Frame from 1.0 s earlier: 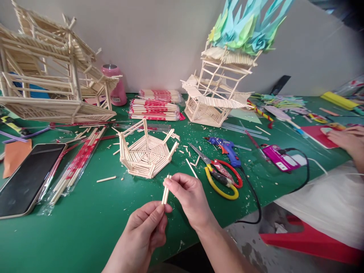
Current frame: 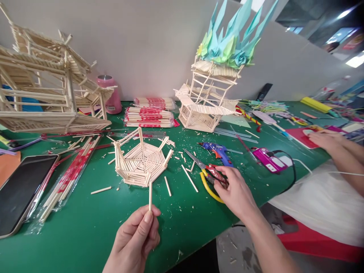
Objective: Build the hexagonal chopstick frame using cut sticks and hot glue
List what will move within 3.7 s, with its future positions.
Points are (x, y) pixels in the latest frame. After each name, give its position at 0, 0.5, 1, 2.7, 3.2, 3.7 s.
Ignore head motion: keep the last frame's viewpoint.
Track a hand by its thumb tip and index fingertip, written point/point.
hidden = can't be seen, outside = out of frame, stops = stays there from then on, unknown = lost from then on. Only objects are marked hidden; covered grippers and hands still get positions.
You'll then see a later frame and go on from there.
wooden chopstick piece: (151, 199) (148, 199) (152, 196) (159, 207) (160, 217) (161, 214)
red and yellow handled scissors: (209, 174) (218, 173) (203, 227) (184, 227) (187, 234) (185, 231)
left hand: (153, 209)/(160, 215) (146, 210)/(154, 224) (153, 208)/(160, 212) (151, 220)/(160, 221) (152, 233)/(163, 231) (152, 226)/(159, 237)
right hand: (216, 180)/(213, 169) (215, 181)/(219, 172) (208, 247)/(204, 206) (193, 251)/(188, 217) (201, 253)/(192, 222) (198, 254)/(187, 216)

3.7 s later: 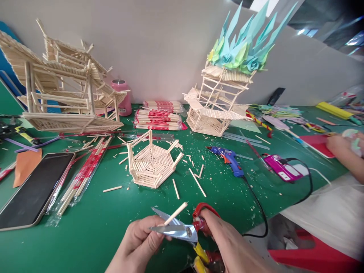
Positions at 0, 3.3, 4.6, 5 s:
wooden chopstick piece: (173, 217) (172, 210) stops
left hand: (165, 228)/(170, 239) (163, 219)/(168, 229) (161, 220)/(166, 234) (160, 221)/(165, 227)
right hand: (208, 262)/(196, 221) (202, 260)/(193, 227) (198, 260)/(191, 230) (196, 259)/(193, 229)

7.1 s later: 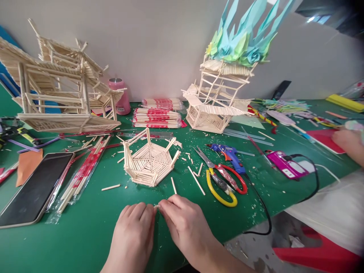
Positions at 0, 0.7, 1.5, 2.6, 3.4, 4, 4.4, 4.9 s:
wooden chopstick piece: (158, 206) (187, 204) (175, 208) (147, 204) (158, 184) (155, 175) (153, 169) (149, 168)
left hand: (152, 211)/(153, 221) (157, 205)/(161, 196) (177, 213)/(179, 228) (147, 207)/(151, 200) (138, 179)/(142, 183) (132, 182)/(129, 175) (143, 173)/(146, 168) (145, 173)/(149, 171)
right hand: (164, 207)/(162, 219) (183, 192)/(178, 198) (176, 196)/(173, 211) (153, 207)/(152, 206) (166, 187)/(158, 185) (163, 170)/(156, 172) (163, 170)/(158, 173) (163, 170)/(158, 176)

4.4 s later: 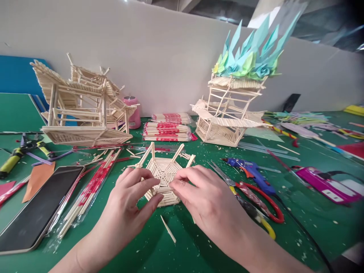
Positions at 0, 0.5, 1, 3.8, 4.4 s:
wooden chopstick piece: (169, 186) (164, 185) (172, 189) (190, 235) (194, 247)
red and yellow handled scissors: (242, 195) (242, 195) (242, 195) outside outside
left hand: (157, 191)/(161, 184) (160, 191)/(164, 189) (160, 191)/(165, 194) (193, 236)/(201, 250) (192, 258)/(205, 258)
right hand: (180, 188)/(174, 191) (180, 187)/(174, 194) (182, 190)/(175, 179) outside/(250, 243) outside/(238, 245)

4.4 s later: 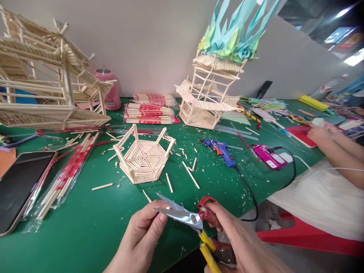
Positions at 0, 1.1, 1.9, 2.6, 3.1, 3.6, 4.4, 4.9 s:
wooden chopstick piece: (168, 209) hidden hidden (164, 218) (162, 212) (179, 227) (161, 211) (161, 214)
red and yellow handled scissors: (202, 225) (205, 237) (208, 231) (218, 212) (216, 213) (218, 214) (204, 227) (200, 228)
left hand: (166, 215)/(175, 214) (177, 223)/(188, 231) (170, 219)/(179, 220) (166, 199)/(170, 208) (157, 195)/(161, 201) (179, 221)/(175, 227) (166, 213)/(169, 214) (165, 219)/(167, 216)
right hand: (207, 250)/(202, 202) (212, 253)/(200, 225) (211, 255)/(208, 228) (208, 220)/(213, 212) (209, 222)/(212, 216) (185, 220)/(196, 211) (204, 247)/(200, 214) (204, 249)/(202, 223)

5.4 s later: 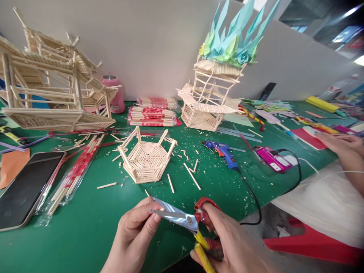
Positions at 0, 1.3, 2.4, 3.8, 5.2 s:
wooden chopstick piece: hidden (162, 211) (159, 201) (145, 166) (155, 165)
red and yellow handled scissors: (198, 227) (198, 218) (214, 171) stops
left hand: (165, 214)/(171, 217) (160, 211)/(170, 215) (161, 201)/(166, 212) (138, 168)/(142, 169) (145, 166)/(152, 169)
right hand: (199, 246)/(198, 223) (197, 227)/(198, 214) (166, 199)/(161, 201) (154, 163)/(149, 168) (160, 167)/(156, 165)

